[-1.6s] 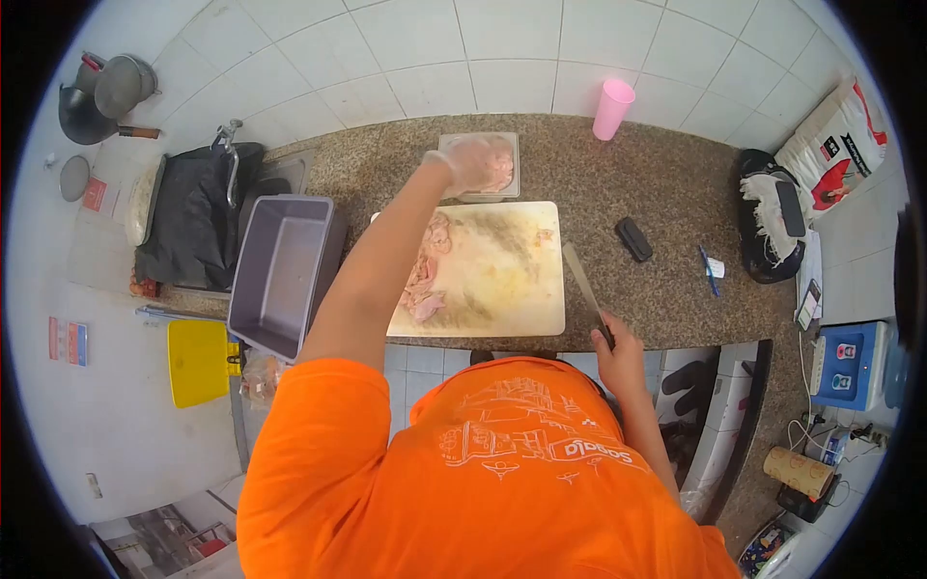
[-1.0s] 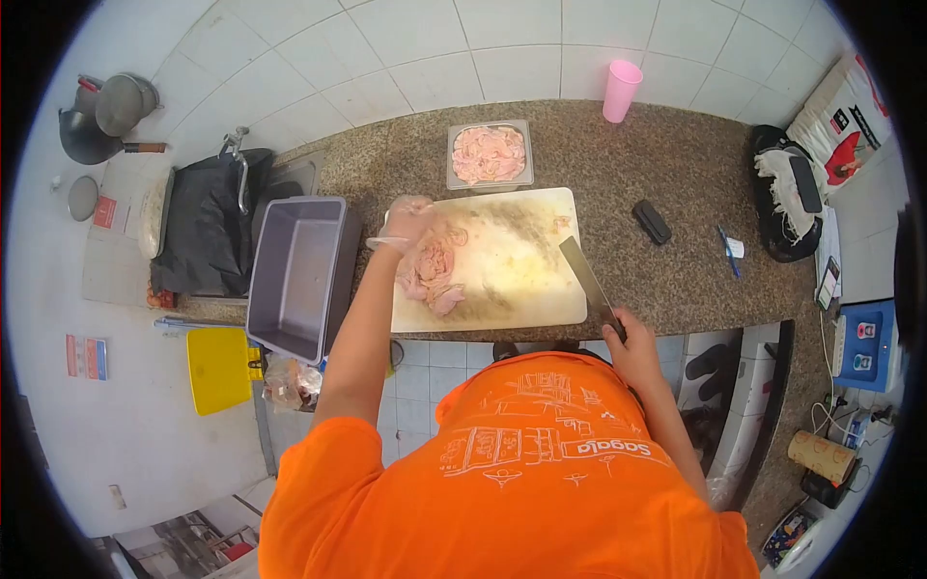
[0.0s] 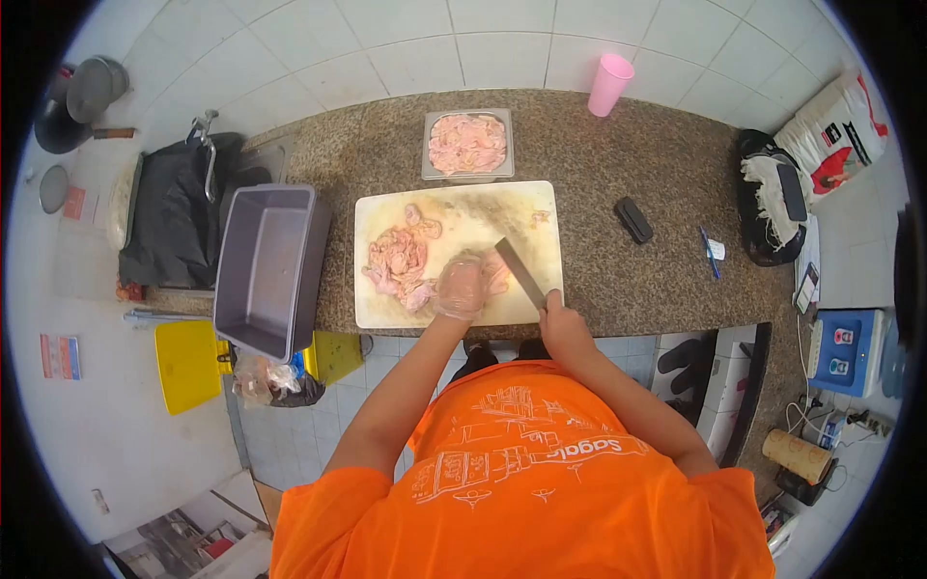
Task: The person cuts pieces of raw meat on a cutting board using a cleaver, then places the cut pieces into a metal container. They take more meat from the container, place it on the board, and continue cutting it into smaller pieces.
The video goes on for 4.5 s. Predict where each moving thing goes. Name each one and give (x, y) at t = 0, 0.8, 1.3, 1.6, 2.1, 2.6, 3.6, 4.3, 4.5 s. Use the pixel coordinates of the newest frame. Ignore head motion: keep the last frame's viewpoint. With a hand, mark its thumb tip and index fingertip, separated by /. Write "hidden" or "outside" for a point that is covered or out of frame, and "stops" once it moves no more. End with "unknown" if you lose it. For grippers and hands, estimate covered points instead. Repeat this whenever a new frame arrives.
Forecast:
steel cleaver with black handle: (524, 278) (541, 287) (553, 258) (557, 264) (523, 278) (484, 266) (515, 282) (506, 285) (528, 300)
large raw chicken piece: (490, 272) (491, 269) (487, 271) (485, 275) (475, 278) (469, 284) (479, 273) (471, 278) (477, 269)
left hand: (495, 271)/(482, 269) (482, 251)/(468, 248) (477, 246)/(467, 248) (481, 272)/(470, 260) (478, 272)/(465, 274) (470, 286)/(458, 283) (462, 276)/(454, 279) (467, 290)/(460, 291) (464, 285)/(456, 286)
right hand: (546, 310)/(555, 303) (562, 324)/(569, 315) (567, 294)/(576, 288) (571, 302)/(580, 295) (542, 310)/(546, 304) (510, 295)/(512, 284) (540, 314)/(547, 308) (535, 314)/(537, 310) (554, 322)/(559, 319)

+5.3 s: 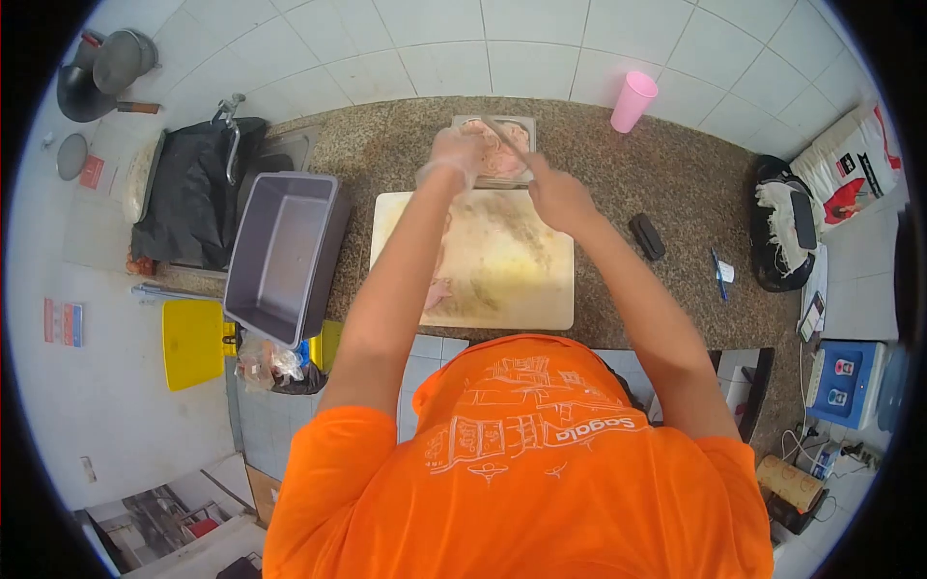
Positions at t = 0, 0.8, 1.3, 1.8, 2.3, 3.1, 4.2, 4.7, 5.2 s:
steel cleaver with black handle: (514, 149) (627, 212) (642, 250) (601, 269) (549, 270) (501, 241) (534, 276) (517, 279) (517, 306)
small raw chicken piece: (440, 221) (440, 221) (440, 221) (447, 218) (491, 264) (481, 286) (493, 287) (487, 301) (481, 304)
left hand: (486, 148)/(483, 148) (522, 127)/(521, 138) (431, 204)/(420, 205) (461, 198)/(460, 207) (483, 245)/(481, 245) (482, 298)/(485, 289) (477, 299)/(482, 290) (474, 307)/(481, 297) (471, 310)/(472, 306)
right hand: (538, 188)/(531, 161) (638, 254)/(639, 223) (645, 288)/(647, 258) (615, 310)/(617, 281) (566, 311)/(572, 306) (525, 274)/(528, 270) (555, 311)/(562, 308) (541, 307)/(548, 300) (545, 333)/(554, 325)

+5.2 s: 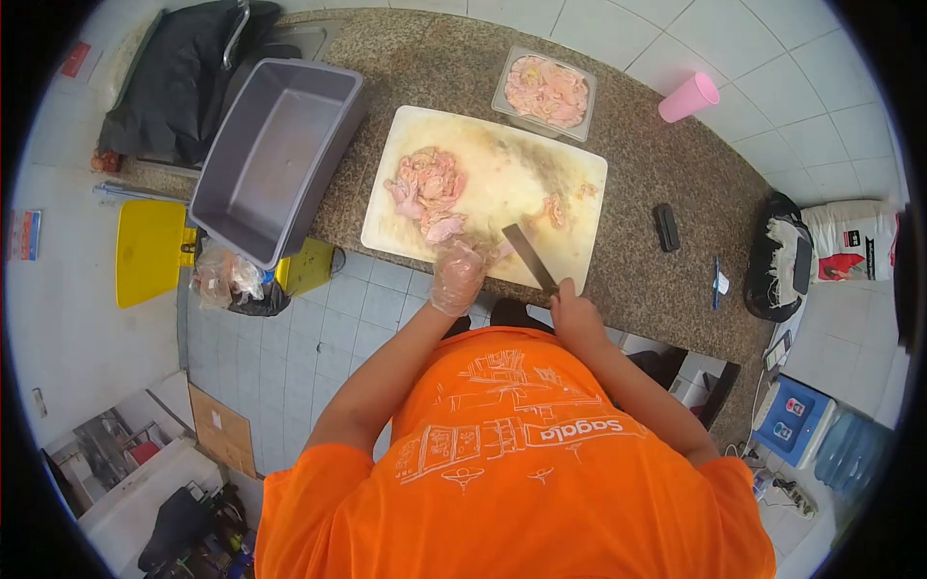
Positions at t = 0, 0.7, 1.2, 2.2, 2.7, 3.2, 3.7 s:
steel cleaver with black handle: (535, 262) (533, 255) (572, 243) (591, 244) (576, 241) (518, 245) (528, 247)
small raw chicken piece: (498, 252) (496, 253) (516, 223) hidden hidden hidden hidden
raw chicken strip: hidden hidden hidden (535, 215) (521, 222) (489, 229) (479, 236)
left hand: (487, 257)/(488, 252) (480, 240)/(476, 239) (517, 219)/(510, 218) (535, 194)/(539, 186) (524, 212)/(524, 209) (485, 246)/(487, 242) (477, 231)/(466, 231)
right hand: (557, 297)/(568, 291) (554, 290)/(565, 283) (580, 280)/(589, 276) (591, 283)/(599, 283) (574, 282)/(582, 282) (537, 278)/(543, 275) (552, 282)/(552, 277)

